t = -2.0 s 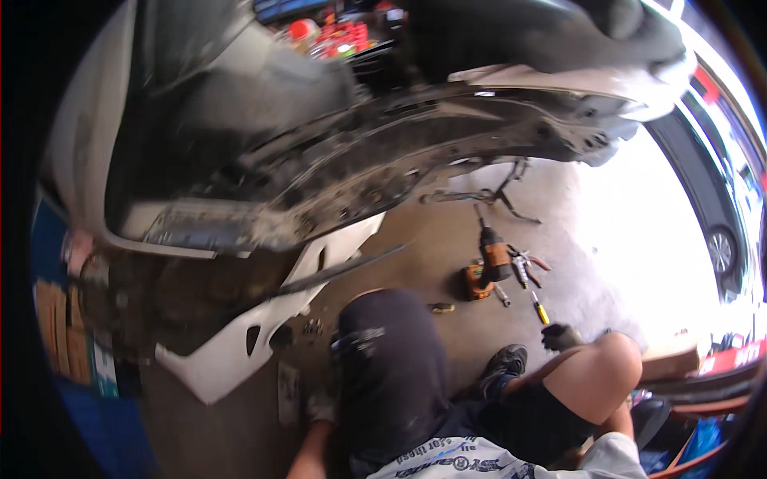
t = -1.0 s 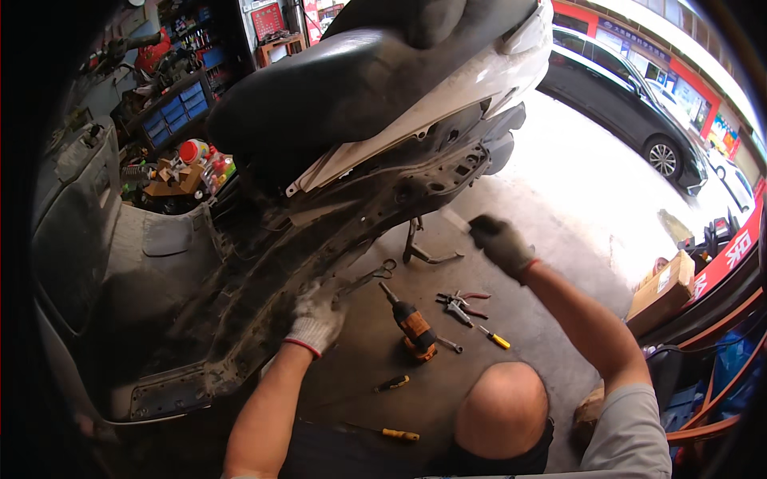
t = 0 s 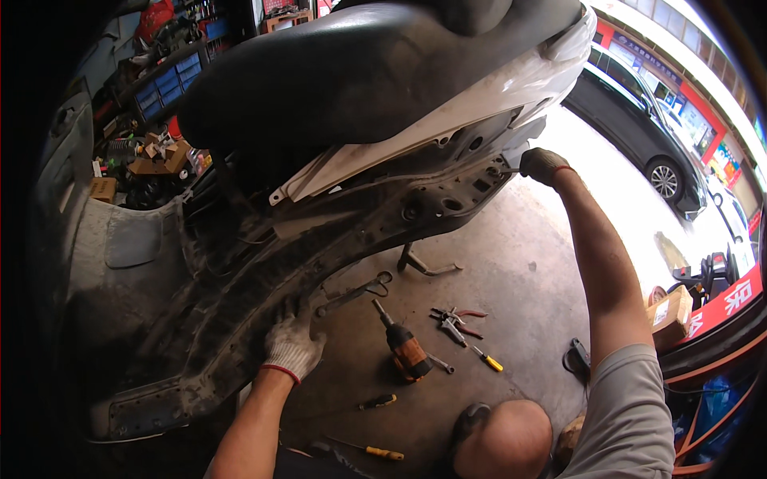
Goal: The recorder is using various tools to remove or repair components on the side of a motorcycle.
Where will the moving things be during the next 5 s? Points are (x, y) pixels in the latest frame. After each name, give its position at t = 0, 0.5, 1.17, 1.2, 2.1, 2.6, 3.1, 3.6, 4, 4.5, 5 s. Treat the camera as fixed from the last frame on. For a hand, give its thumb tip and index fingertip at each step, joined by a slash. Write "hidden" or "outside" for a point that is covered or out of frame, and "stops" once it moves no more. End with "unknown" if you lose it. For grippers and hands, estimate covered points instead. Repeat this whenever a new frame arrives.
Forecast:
small silver wrench: (514, 170) (511, 172) (478, 182) (467, 180) (424, 216) (439, 205) (310, 326) (295, 337) (283, 351) (289, 344) (289, 347)
left hand: (320, 336)/(299, 291) (321, 331)/(301, 295) (321, 333)/(303, 293) (321, 333)/(303, 294) (321, 328)/(304, 287) (334, 317)/(323, 292) (387, 395)/(376, 389) (345, 407)/(331, 404) (341, 415)/(328, 406) (341, 415)/(329, 408) (347, 416)/(331, 410)
right hand: (525, 169)/(526, 172) (525, 170)/(524, 175) (490, 173)/(490, 173) (476, 182)/(478, 181) (445, 227)/(415, 208) (449, 214)/(437, 209) (321, 330)/(322, 322) (302, 342)/(310, 337) (285, 355)/(299, 358) (297, 349)/(302, 353) (300, 356)/(301, 358)

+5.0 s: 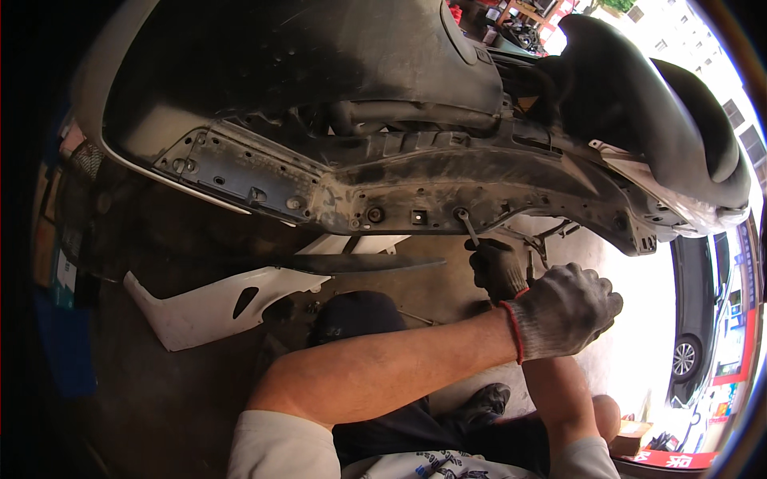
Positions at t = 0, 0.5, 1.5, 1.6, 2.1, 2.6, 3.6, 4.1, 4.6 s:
small silver wrench: (472, 234) (470, 234) (481, 217) (477, 218) (485, 218) (479, 219) (474, 231) (478, 229) (487, 215)
left hand: (601, 316)/(600, 305) (602, 316)/(600, 307) (442, 224)/(446, 237) (427, 210)/(447, 219) (442, 199)/(461, 200) (434, 203)/(453, 205) stops
right hand: (480, 247)/(471, 249) (474, 249)/(465, 249) (495, 218)/(497, 221) (495, 215)/(497, 214) (500, 219)/(501, 214) (494, 222)/(496, 223) (478, 246)/(474, 252) (486, 253)/(484, 253) (506, 217)/(504, 215)

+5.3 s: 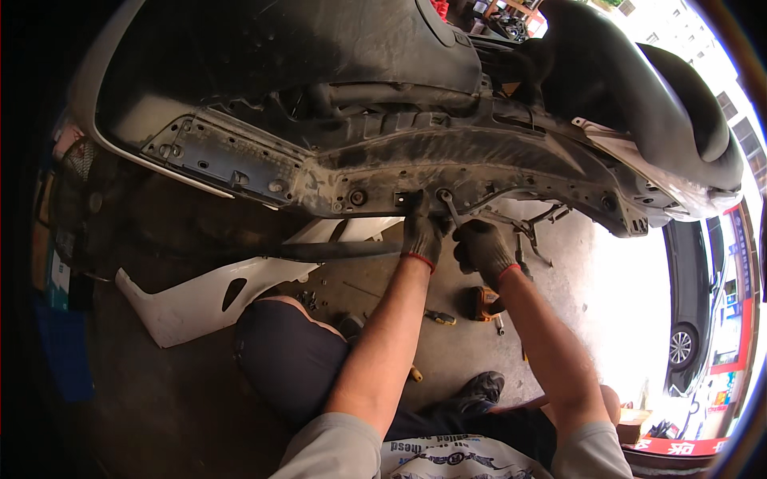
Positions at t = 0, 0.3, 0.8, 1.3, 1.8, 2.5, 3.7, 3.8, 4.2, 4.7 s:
small silver wrench: (454, 216) (470, 206) (472, 201) (460, 215) (474, 198) (462, 213) hidden hidden hidden hidden
left hand: (420, 190)/(433, 190) (425, 187)/(440, 189) (424, 189)/(439, 190) (421, 190)/(436, 191) (425, 187)/(441, 187) (423, 191)/(438, 191) (450, 185)/(467, 175) (439, 181)/(456, 178) (415, 168)/(431, 168) (420, 173)/(430, 172)
right hand: (462, 229)/(457, 237) (488, 229)/(485, 219) (492, 210)/(487, 212) (474, 229)/(469, 235) (498, 203)/(490, 198) (474, 244)/(472, 237) (432, 213)/(435, 207) (433, 218)/(436, 212) (445, 199)/(443, 190) (448, 194)/(444, 188)

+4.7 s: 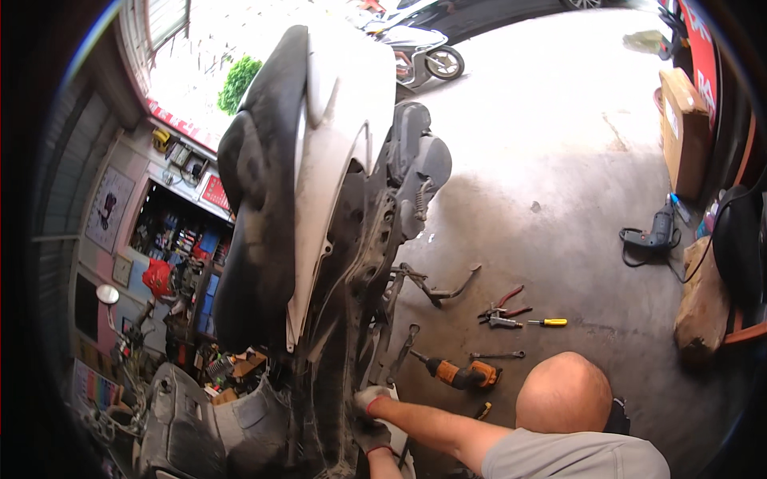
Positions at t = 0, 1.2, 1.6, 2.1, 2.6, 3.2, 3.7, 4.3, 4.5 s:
small silver wrench: hidden hidden hidden (359, 420) (363, 413) (367, 404) (368, 400) (380, 414) (377, 414)
left hand: (354, 416)/(359, 403) (348, 415)/(353, 404) (346, 417)/(351, 408) (347, 420)/(350, 414) (355, 424)/(358, 415) (372, 416)/(366, 413) (374, 411)/(366, 410) (357, 427)/(362, 413) (359, 431)/(365, 417)
right hand: (364, 410)/(365, 405) (380, 408)/(385, 403) (379, 415)/(380, 408) (379, 425)/(374, 417) (381, 421)/(384, 409) (361, 394)/(360, 388) (366, 394)/(369, 388) (390, 427)/(393, 419) (394, 423)/(395, 420)

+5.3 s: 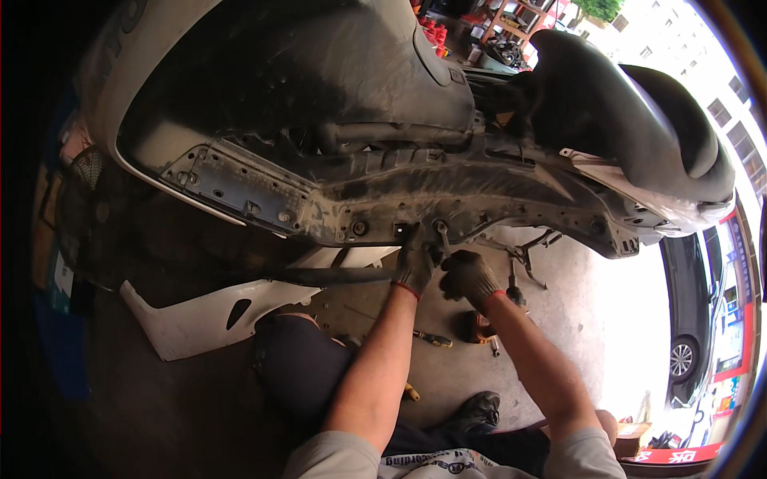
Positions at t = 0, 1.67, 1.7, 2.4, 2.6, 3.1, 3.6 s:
small silver wrench: (446, 243) hidden hidden (381, 239) (382, 237) (378, 246) hidden
left hand: (419, 226)/(431, 224) (424, 191)/(415, 190) (413, 174)/(405, 174) (406, 139)/(400, 138) (402, 136)/(398, 142) (424, 150)/(416, 154) (433, 250)/(422, 255)
right hand: (439, 277)/(439, 268) (423, 254)/(418, 250) (408, 254)/(402, 251) (403, 244)/(394, 237) (403, 241)/(394, 235) (397, 243)/(392, 245) (441, 372)/(430, 368)

